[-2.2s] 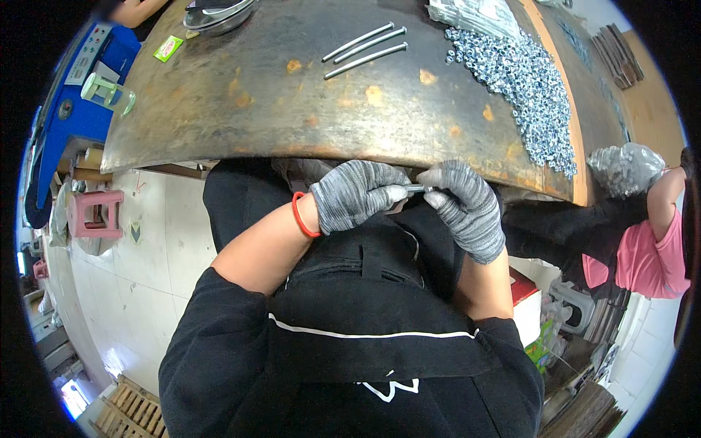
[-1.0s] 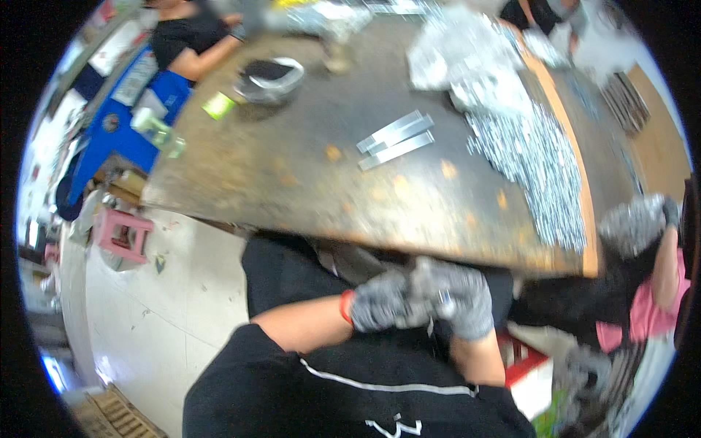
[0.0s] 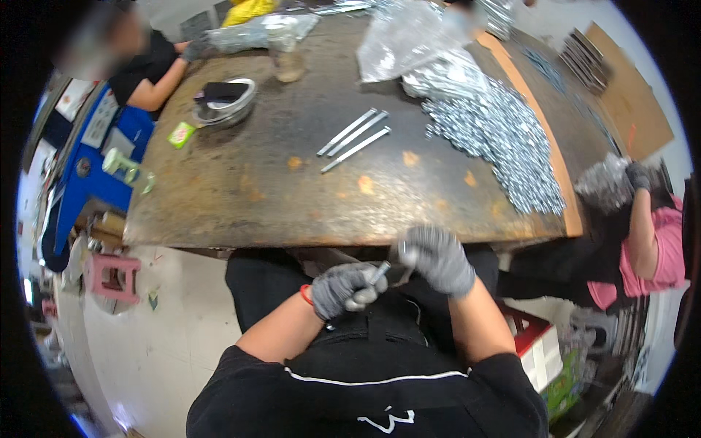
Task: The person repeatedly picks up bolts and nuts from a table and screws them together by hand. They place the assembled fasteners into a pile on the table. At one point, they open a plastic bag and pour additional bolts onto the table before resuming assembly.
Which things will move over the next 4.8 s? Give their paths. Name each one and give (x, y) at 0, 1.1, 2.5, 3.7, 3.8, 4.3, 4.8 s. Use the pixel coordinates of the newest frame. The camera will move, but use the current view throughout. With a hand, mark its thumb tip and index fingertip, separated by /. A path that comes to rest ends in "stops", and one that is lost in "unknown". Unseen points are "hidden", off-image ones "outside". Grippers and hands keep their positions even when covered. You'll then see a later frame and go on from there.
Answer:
long steel bolt: (367, 284) (376, 248) (389, 284) hidden hidden hidden hidden
long steel bolt: (356, 149) (356, 149) (356, 149) (362, 153) (354, 153) (414, 236) (403, 278)
small steel nut: hidden hidden hidden hidden hidden (433, 236) (417, 276)
left hand: (375, 273)/(378, 288) (377, 251)/(383, 254) (386, 291)/(394, 287) (332, 176)/(325, 168) (334, 168)/(327, 162) (408, 245)/(418, 231) (403, 281)/(405, 286)
right hand: (403, 255)/(401, 241) (431, 208)/(428, 205) (396, 290)/(398, 272) (489, 188)/(495, 183) (488, 193)/(493, 186) (431, 246)/(430, 230) (416, 284)/(411, 269)

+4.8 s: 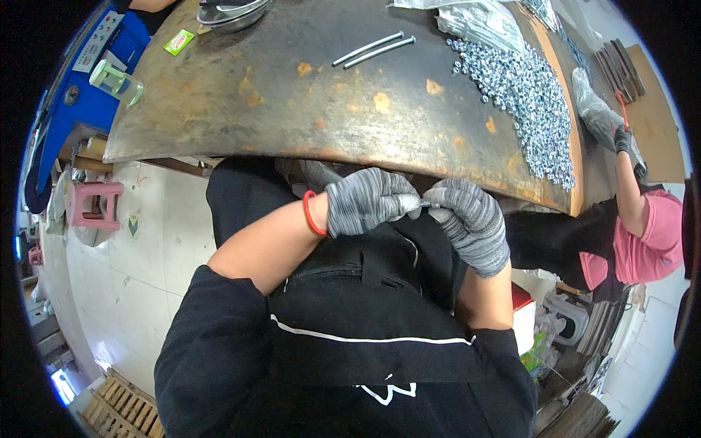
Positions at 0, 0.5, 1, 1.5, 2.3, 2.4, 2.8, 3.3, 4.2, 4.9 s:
long steel bolt: (418, 204) (429, 206) (359, 202) hidden hidden hidden hidden hidden hidden hidden
long steel bolt: (379, 51) (379, 51) (379, 51) (379, 51) (343, 51) (359, 74) (402, 199) (425, 215) hidden hidden
small steel nut: (434, 204) (444, 205) (406, 211) hidden hidden hidden hidden hidden hidden hidden
small steel nut: hidden hidden hidden hidden hidden (447, 148) (419, 197) (436, 211) hidden hidden
left hand: (419, 206)/(417, 214) (423, 223)/(433, 212) (396, 214)/(393, 210) (411, 233)/(410, 225) (356, 61)/(347, 54) (365, 89)/(361, 75) (403, 199)/(405, 202) (420, 224)/(429, 216) (386, 168)/(384, 159) (344, 67)/(335, 66)
right hand: (431, 213)/(430, 194) (466, 188)/(427, 157) (404, 220)/(409, 204) (479, 131)/(493, 121) (470, 137)/(476, 131) (448, 143)/(454, 137) (419, 206)/(419, 190) (456, 183)/(423, 162) (460, 176)/(467, 167) (496, 105)/(503, 108)

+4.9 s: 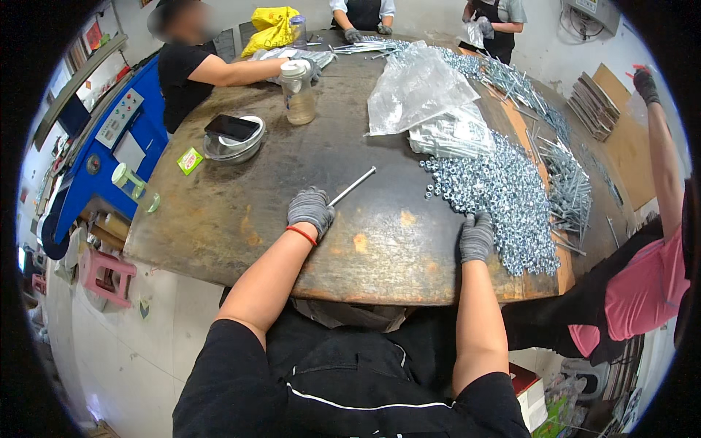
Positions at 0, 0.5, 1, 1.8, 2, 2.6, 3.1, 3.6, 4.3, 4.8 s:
long steel bolt: (349, 188) (321, 251) (366, 333) (372, 365) (363, 381) (391, 344) (374, 348) hidden hidden hidden
small steel nut: hidden (412, 269) (383, 330) (389, 358) (381, 375) (400, 339) hidden hidden hidden hidden
white woven sack: (353, 314) (353, 314) (353, 314) (353, 314) (353, 314) (353, 314) (353, 314) (353, 314) (343, 320) (327, 329)
left hand: (330, 205)/(322, 203) (328, 257)/(333, 244) (372, 332)/(378, 330) (371, 364)/(376, 372) (363, 371)/(369, 385) (388, 351)/(402, 335) (378, 352)/(382, 353) (381, 285)/(377, 269) (349, 306)/(348, 297) (333, 327)/(333, 325)
right hand: (471, 216)/(478, 215) (413, 270)/(416, 261) (383, 334)/(381, 325) (381, 365)/(386, 351) (380, 384)/(375, 369) (412, 327)/(387, 296) (386, 344)/(388, 341) (387, 340)/(394, 328) (385, 291)/(390, 274) (382, 301)/(385, 282)

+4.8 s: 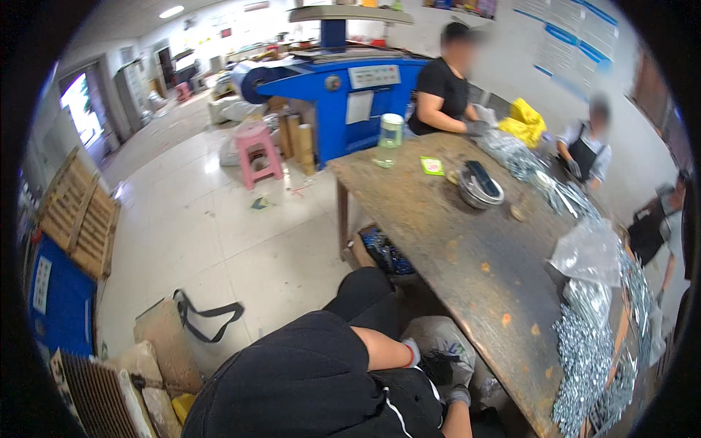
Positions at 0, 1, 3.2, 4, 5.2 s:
white woven sack: (438, 350) (459, 377) hidden hidden hidden
empty clear plastic bag: (586, 250) (586, 250) (633, 292) (626, 302) (626, 302)
clear plastic bag of bolts: (588, 300) (588, 300) (588, 300) (585, 287) (525, 335)
left hand: (409, 358)/(408, 357) (406, 371)/(406, 368) (531, 303)/(536, 291) (531, 302)/(532, 291) (566, 313)/(560, 314)
right hand: (453, 373)/(466, 363) (444, 390)/(460, 383) (652, 329)/(648, 322) (604, 259)/(604, 265) (589, 344)/(594, 353)

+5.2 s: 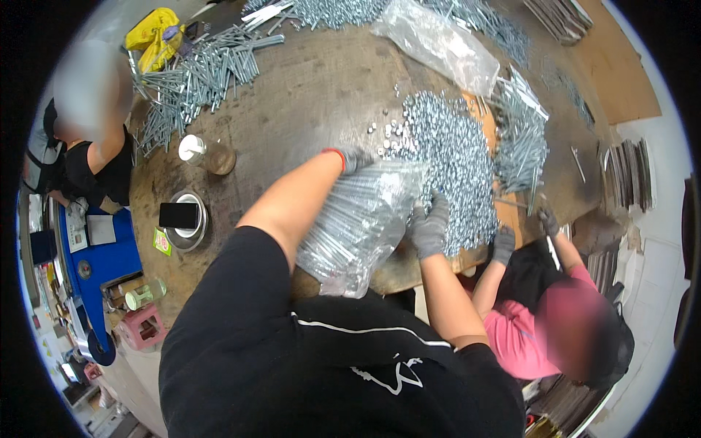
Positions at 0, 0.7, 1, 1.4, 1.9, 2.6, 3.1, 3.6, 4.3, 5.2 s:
clear plastic bag of bolts: (356, 224) (327, 241) (315, 226) (324, 212) (326, 208) (331, 206) (317, 210) (290, 261) (292, 263) (287, 265)
red plastic tie string: hidden hidden hidden (345, 273) (349, 267) (330, 268) (313, 268) (269, 234) (276, 230) (267, 212)
left hand: (370, 163)/(369, 160) (296, 221)/(290, 222) (272, 256)/(265, 240) (337, 296)/(342, 273) (352, 282)/(349, 277) (340, 280)/(340, 269) (326, 276)/(321, 267) (274, 257)/(279, 231) (257, 220)/(254, 230) (266, 229)/(267, 225)
right hand: (418, 202)/(436, 193) (338, 201)/(351, 192) (326, 177)/(329, 160) (376, 278)/(366, 269) (368, 280)/(363, 269) (358, 276)/(361, 265) (323, 283)/(331, 265) (279, 239)/(285, 209) (294, 231)/(293, 218) (286, 239)/(291, 231)

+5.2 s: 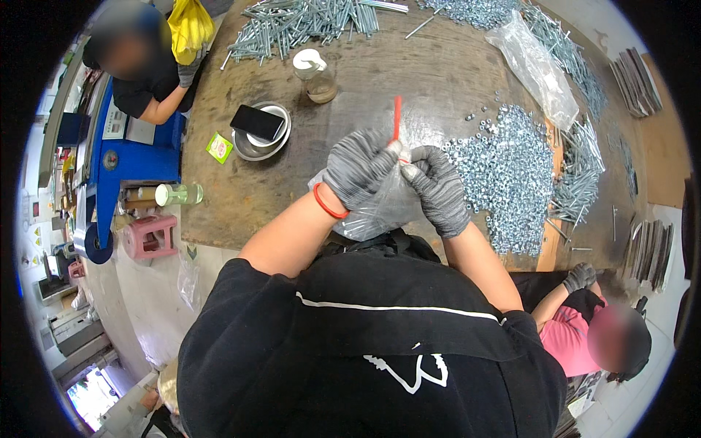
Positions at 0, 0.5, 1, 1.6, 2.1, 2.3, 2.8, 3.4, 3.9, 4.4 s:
clear plastic bag of bolts: (372, 203) (366, 194) (380, 196) (370, 194) (370, 194) (370, 198) (369, 197) (395, 200) (362, 197) (372, 191)
red plastic tie string: (398, 137) (387, 110) (405, 155) (410, 168) (421, 167) (406, 169) (406, 178) (435, 194) (386, 175) (460, 180)
left hand: (396, 150)/(392, 149) (362, 72)/(362, 73) (406, 179)/(414, 155) (414, 181)/(407, 176) (413, 181)/(410, 182) (405, 178)/(404, 172) (396, 189)/(400, 180) (394, 195)/(392, 180) (385, 224)/(386, 196) (301, 167)/(309, 156)
right hand: (405, 169)/(409, 164) (411, 169)/(416, 167) (417, 173)/(421, 163) (429, 170)/(431, 172) (438, 167)/(439, 164) (432, 185)/(432, 181) (436, 194)/(435, 182) (433, 223)/(427, 215) (381, 198)/(381, 190) (444, 190)/(443, 179)

